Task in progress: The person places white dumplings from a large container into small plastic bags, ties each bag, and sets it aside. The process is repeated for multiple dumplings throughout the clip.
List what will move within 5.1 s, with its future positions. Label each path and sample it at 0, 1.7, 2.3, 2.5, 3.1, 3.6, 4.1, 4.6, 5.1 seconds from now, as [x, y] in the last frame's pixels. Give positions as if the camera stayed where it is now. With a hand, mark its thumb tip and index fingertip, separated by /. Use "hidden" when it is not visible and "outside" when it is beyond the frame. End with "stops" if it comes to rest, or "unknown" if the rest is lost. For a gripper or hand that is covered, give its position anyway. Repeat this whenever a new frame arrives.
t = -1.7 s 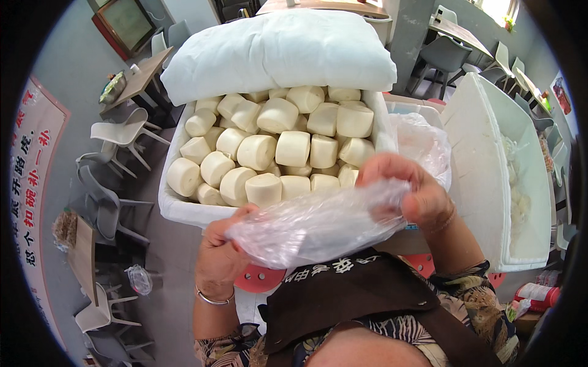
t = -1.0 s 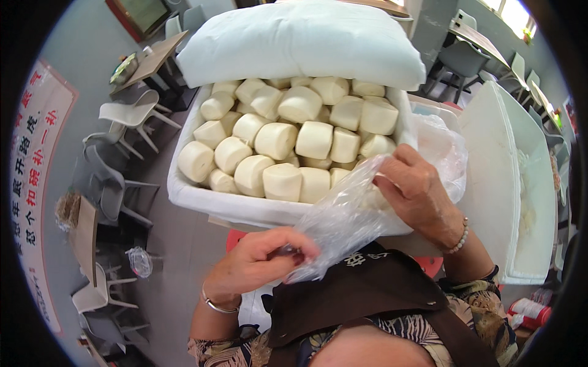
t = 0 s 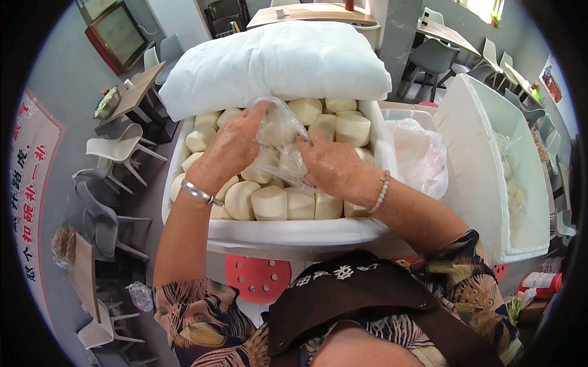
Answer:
clear plastic bag: [278, 142] [293, 118] [290, 163] [284, 164] [301, 147] [307, 141] [300, 146] [306, 150] [312, 171]
pair of white steamed buns: [278, 162] [296, 120] [294, 169] [293, 170] [316, 159] [326, 158] [326, 159] [328, 164] [336, 180]
left hand: [248, 137]/[267, 103] [263, 148]/[266, 153] [248, 158]/[249, 179] [234, 166]/[236, 169] [190, 138]/[209, 158] [222, 128]/[219, 85] [244, 134]/[216, 88] [260, 138]/[232, 82] [271, 147]/[238, 90]
right hand: [311, 176]/[306, 144] [332, 105]/[309, 107] [321, 134]/[329, 139] [324, 141]/[331, 143] [374, 97]/[368, 88] [369, 102]/[373, 100] [361, 161]/[378, 153] [364, 155]/[381, 153] [368, 185]/[375, 171]

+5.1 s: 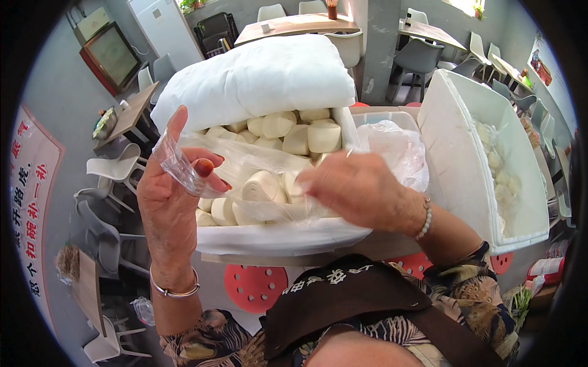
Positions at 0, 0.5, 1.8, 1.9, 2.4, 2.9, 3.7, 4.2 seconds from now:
clear plastic bag: [250, 182] [244, 179] [282, 191] [278, 197] [276, 195] [274, 200] [266, 195] [262, 205]
pair of white steamed buns: [278, 189] [273, 192] [276, 217] [274, 219] [277, 204] [277, 210] [268, 201] [264, 212]
left hand: [210, 164]/[188, 117] [198, 157]/[180, 116] [295, 182]/[303, 160] [296, 191]/[304, 168] [235, 177]/[231, 188] [230, 173]/[233, 174] [212, 183]/[217, 164] [251, 201]/[254, 174]
right hand: [310, 191]/[318, 178] [314, 198]/[318, 195] [288, 170]/[264, 139] [285, 174]/[269, 153] [315, 209]/[331, 204] [300, 168]/[272, 159] [303, 211]/[306, 200] [264, 182]/[275, 177]

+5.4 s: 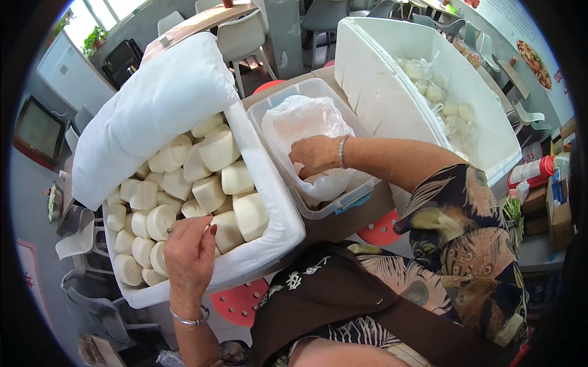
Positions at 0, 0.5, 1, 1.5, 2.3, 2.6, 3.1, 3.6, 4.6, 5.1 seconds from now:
clear plastic bag: hidden [310, 118] [203, 170] [195, 208] [205, 220] [210, 203] [208, 201] [178, 190] [93, 205] [134, 215]
left hand: [211, 230]/[208, 220] [210, 229]/[206, 219] [220, 184]/[211, 171] [152, 204]/[155, 193] [129, 210]/[143, 214] [160, 229]/[161, 230] [169, 245]/[161, 270] [140, 250]/[129, 217] [62, 237]/[47, 210] [114, 239]/[96, 202]
right hand: [302, 175]/[298, 161] [319, 106]/[315, 114] [215, 167]/[215, 159] [206, 180]/[219, 178] [248, 171]/[244, 166] [258, 114]/[245, 118] [257, 140]/[243, 127] [279, 120]/[228, 104] [124, 157]/[110, 133] [168, 205]/[160, 187]

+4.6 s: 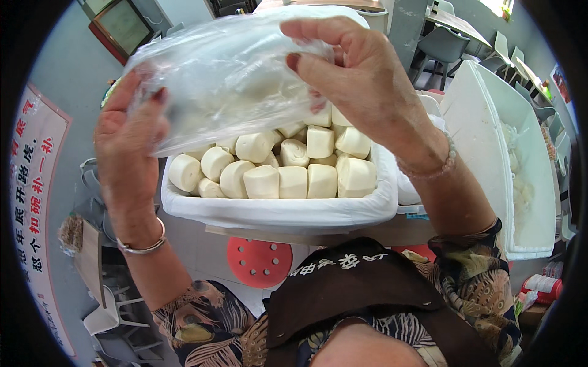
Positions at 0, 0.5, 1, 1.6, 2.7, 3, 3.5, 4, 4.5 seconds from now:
clear plastic bag: [225, 83] [230, 125] [244, 132] [233, 133] [272, 132] [282, 130] [288, 129] [300, 138] [312, 135]
pair of white steamed buns: [238, 141] [238, 141] [243, 143] [233, 132] [284, 141] [286, 137] [296, 136] [308, 149] [320, 151]
left hand: [156, 94]/[149, 64] [193, 136]/[193, 94] [213, 143]/[224, 128] [197, 137]/[205, 118] [224, 129]/[223, 131] [213, 124]/[214, 131] [166, 108]/[173, 135] [209, 125]/[224, 66] [239, 88]/[256, 76]
right hand: [301, 60]/[287, 35] [271, 132]/[270, 114] [281, 154]/[273, 139] [273, 132]/[257, 113] [316, 110]/[329, 117] [347, 89]/[350, 89] [356, 81]/[345, 88] [352, 128]/[342, 121] [359, 67]/[338, 44]

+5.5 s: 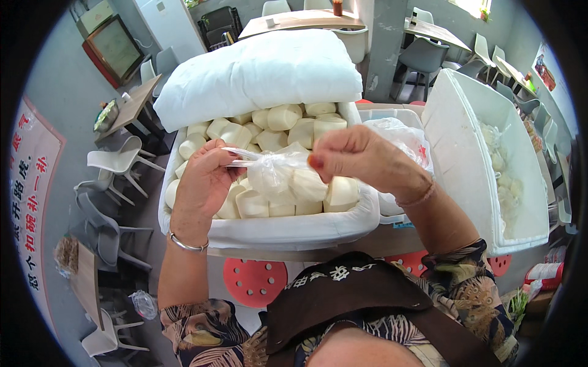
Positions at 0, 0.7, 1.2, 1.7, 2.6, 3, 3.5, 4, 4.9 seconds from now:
clear plastic bag: [283, 176] [288, 183] [275, 171] [311, 142] hidden hidden hidden hidden hidden
clear plastic bag: hidden hidden hidden hidden [394, 148] [367, 122] [310, 166] [295, 151] [260, 140]
pair of white steamed buns: [289, 183] [297, 192] [279, 177] [311, 150] hidden hidden hidden hidden hidden
left hand: [230, 152]/[226, 155] [242, 163]/[269, 151] [218, 164]/[226, 140] [259, 176]/[273, 142] [263, 187]/[268, 177] [292, 176]/[275, 130] [268, 141]/[268, 143] [251, 168]/[237, 160] [200, 187]/[216, 157]
right hand: [310, 160]/[320, 177] [279, 171]/[257, 136] [305, 193]/[314, 183] [317, 115]/[327, 122] [400, 154]/[405, 150] [392, 117]/[380, 110] [311, 136]/[302, 133] [332, 111]/[327, 107] [343, 116]/[316, 88]

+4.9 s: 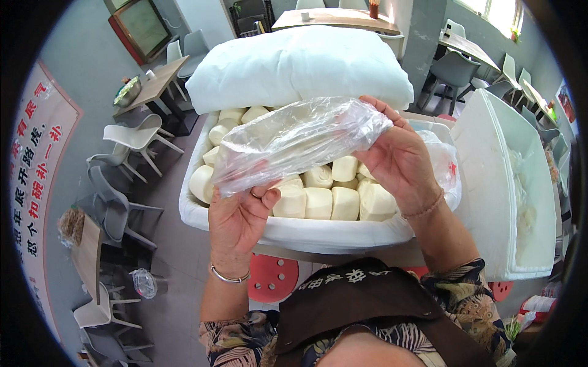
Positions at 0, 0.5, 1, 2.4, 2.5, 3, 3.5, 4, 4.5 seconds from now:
clear plastic bag: [294, 142] [300, 179] [243, 166] [220, 179] [220, 177] [210, 168] [232, 154] [280, 159] [291, 159]
pair of white steamed buns: [217, 181] [217, 181] [217, 181] [222, 181] [221, 180] [207, 153] [228, 159] [289, 164] [300, 175]
left hand: [227, 181]/[245, 152] [250, 209]/[251, 169] [175, 184]/[180, 143] [208, 202]/[202, 166] [209, 202]/[204, 166] [186, 168]/[185, 153] [209, 190]/[219, 174] [207, 160]/[217, 164] [187, 122]/[202, 122]
right hand: [380, 131]/[356, 97] [345, 133]/[326, 108] [307, 132]/[285, 126] [252, 187]/[241, 169] [249, 188]/[237, 168] [240, 150]/[233, 142] [252, 181]/[261, 149] [359, 127]/[361, 125] [378, 107]/[347, 100]

